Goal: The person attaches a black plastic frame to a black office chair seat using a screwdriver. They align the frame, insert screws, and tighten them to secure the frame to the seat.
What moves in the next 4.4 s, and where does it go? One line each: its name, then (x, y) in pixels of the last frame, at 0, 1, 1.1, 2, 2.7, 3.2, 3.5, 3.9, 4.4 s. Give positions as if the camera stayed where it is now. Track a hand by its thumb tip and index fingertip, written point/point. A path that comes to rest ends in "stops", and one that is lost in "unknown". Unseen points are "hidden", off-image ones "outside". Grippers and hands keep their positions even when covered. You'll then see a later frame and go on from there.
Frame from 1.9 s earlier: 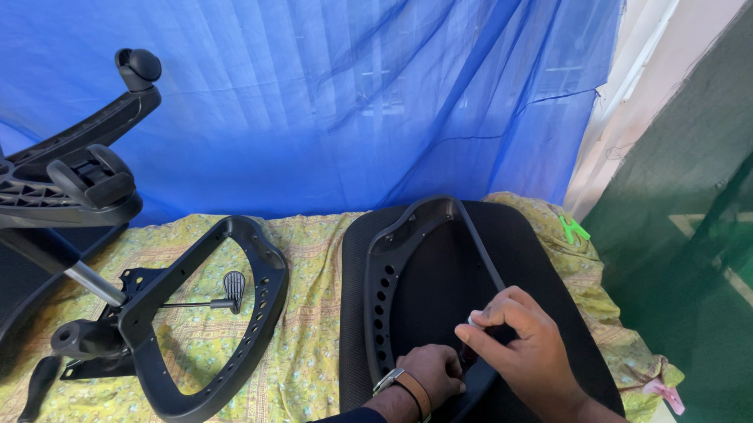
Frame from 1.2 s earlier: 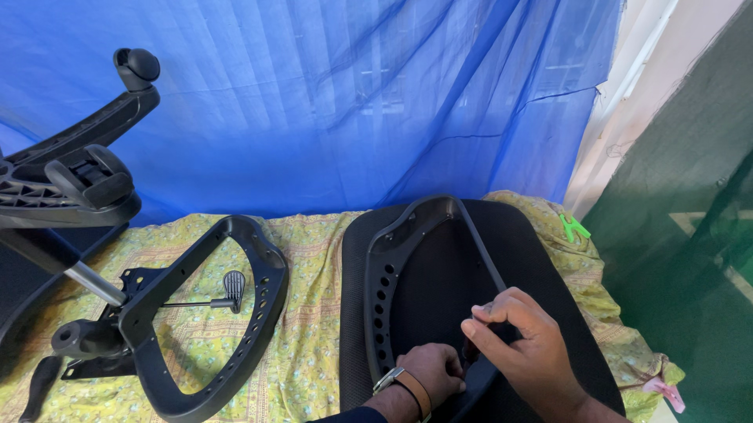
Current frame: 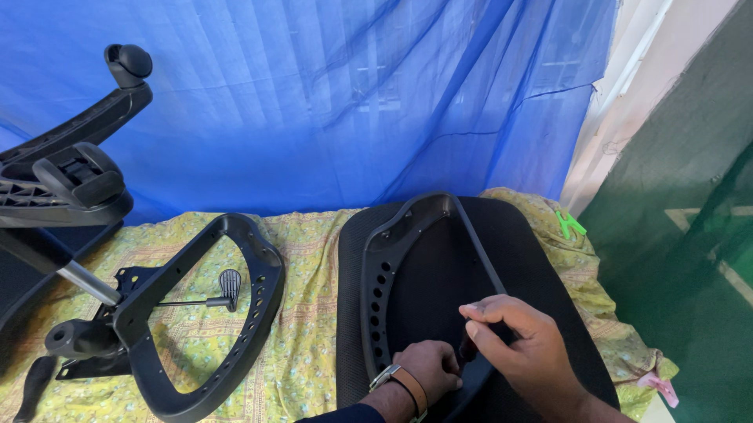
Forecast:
right hand: (470, 330)/(470, 320) (485, 332)/(482, 314) (492, 325)/(476, 306) (476, 332)/(470, 315) (479, 325)/(472, 310) (475, 332)/(469, 302) (487, 324)/(476, 294) (488, 324)/(473, 297) (487, 322)/(470, 301)

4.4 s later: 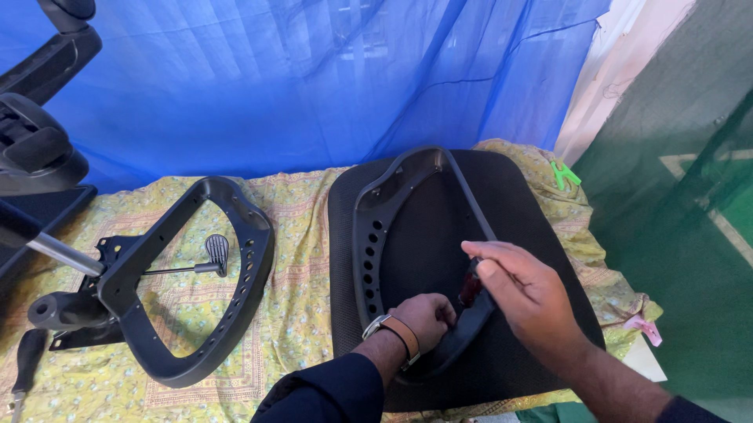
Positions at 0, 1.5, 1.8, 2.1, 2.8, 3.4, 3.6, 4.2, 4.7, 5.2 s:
left hand: (447, 329)/(453, 324) (445, 325)/(453, 324) (445, 326)/(453, 324) (441, 326)/(453, 326) (443, 326)/(451, 324) (445, 328)/(453, 326) (441, 327)/(452, 328) (453, 346)/(448, 334) stops
right hand: (482, 275)/(465, 254) (476, 270)/(463, 247) (466, 272)/(460, 243) (475, 266)/(456, 239) (461, 281)/(449, 244) (476, 273)/(462, 251) (480, 277)/(471, 244) (485, 274)/(466, 246) (475, 283)/(468, 252) (481, 279)/(469, 240)

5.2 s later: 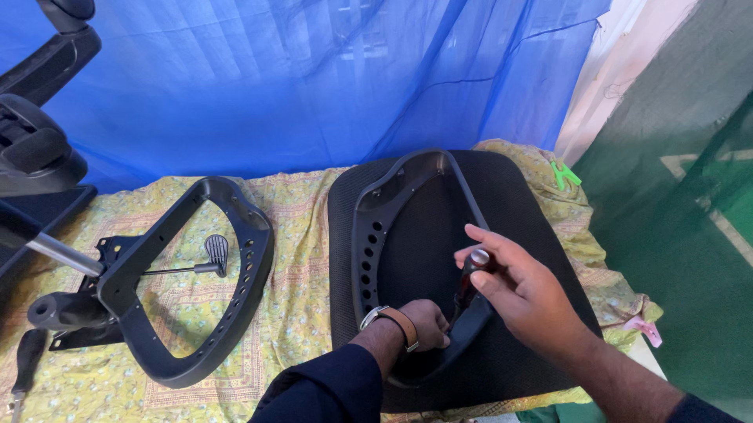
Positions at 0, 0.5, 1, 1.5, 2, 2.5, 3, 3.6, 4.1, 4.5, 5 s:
red and black handled screwdriver: (466, 289) (465, 291) (479, 285) (501, 262) (499, 265) (494, 273) (498, 271) (498, 271) (499, 272) (497, 275) (492, 276)
right hand: (479, 280)/(466, 241) (477, 274)/(459, 251) (492, 273)/(483, 237) (511, 246)/(511, 215) (508, 251)/(508, 223) (495, 265)/(502, 235) (500, 260)/(512, 235) (497, 257)/(510, 230) (504, 268)/(499, 236) (495, 266)/(499, 234) (500, 274)/(490, 245)

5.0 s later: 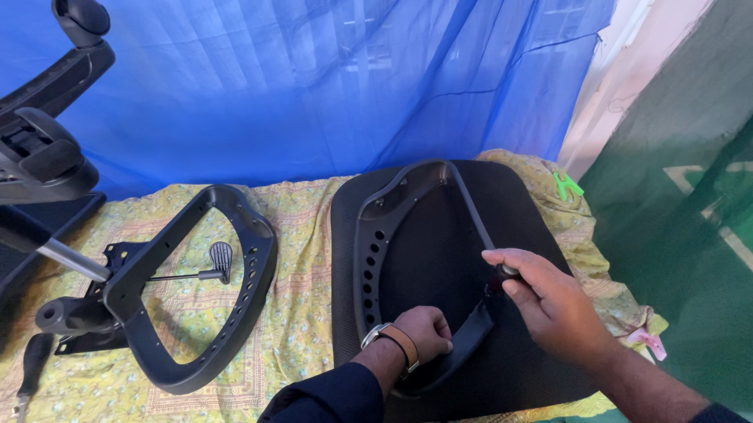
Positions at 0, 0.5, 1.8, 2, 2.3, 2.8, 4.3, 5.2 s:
right hand: (504, 284)/(493, 255) (508, 277)/(497, 250) (531, 228)/(515, 247) (519, 218)/(523, 253) (508, 223)/(506, 256) (506, 230)/(517, 264) (484, 272)/(497, 258) (513, 280)/(497, 257)

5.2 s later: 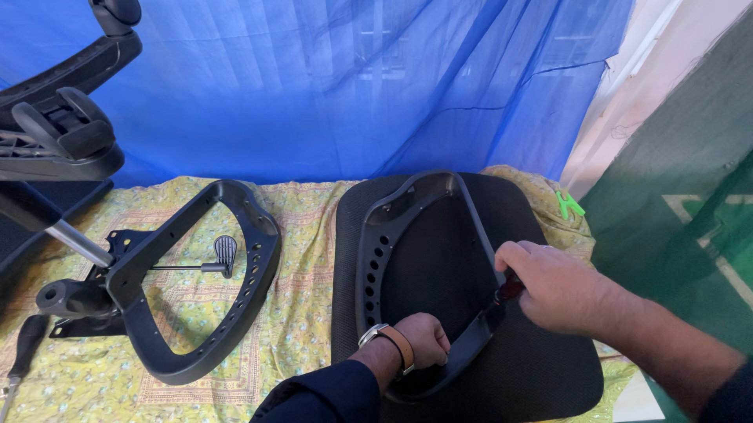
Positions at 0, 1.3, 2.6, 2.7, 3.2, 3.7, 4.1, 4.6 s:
red and black handled screwdriver: (509, 289) (504, 292) (499, 290) (503, 292) (502, 293) (500, 294) (479, 325) (477, 327)
right hand: (517, 288)/(501, 265) (502, 277)/(505, 255) (497, 291)/(494, 259) (502, 291)/(501, 259) (501, 289)/(502, 263) (501, 283)/(504, 264) (489, 317)/(487, 297) (488, 319)/(485, 301)

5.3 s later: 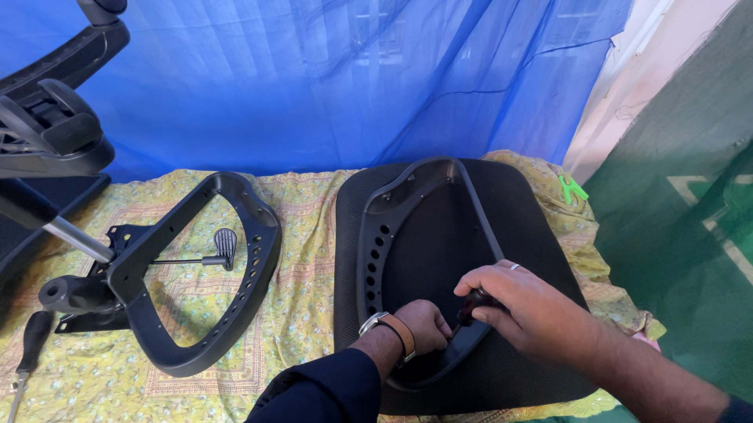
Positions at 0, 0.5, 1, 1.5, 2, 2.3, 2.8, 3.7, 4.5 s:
red and black handled screwdriver: (467, 313) (467, 310) (467, 305) (472, 300) (472, 295) (477, 289) (480, 289) (500, 283) (515, 267)
left hand: (445, 344)/(447, 342) (446, 343)/(448, 340) (446, 344)/(447, 339) (447, 344)/(449, 339) (449, 343)/(449, 337) (448, 343)/(448, 337) (452, 342)/(449, 335) (454, 329)/(447, 335) (445, 330)/(451, 332)
right hand: (476, 315)/(463, 290) (469, 309)/(456, 267) (480, 307)/(452, 266) (478, 290)/(460, 254) (482, 287)/(470, 248) (491, 282)/(477, 245) (493, 283)/(484, 250) (514, 273)/(509, 245) (523, 257)/(527, 229)

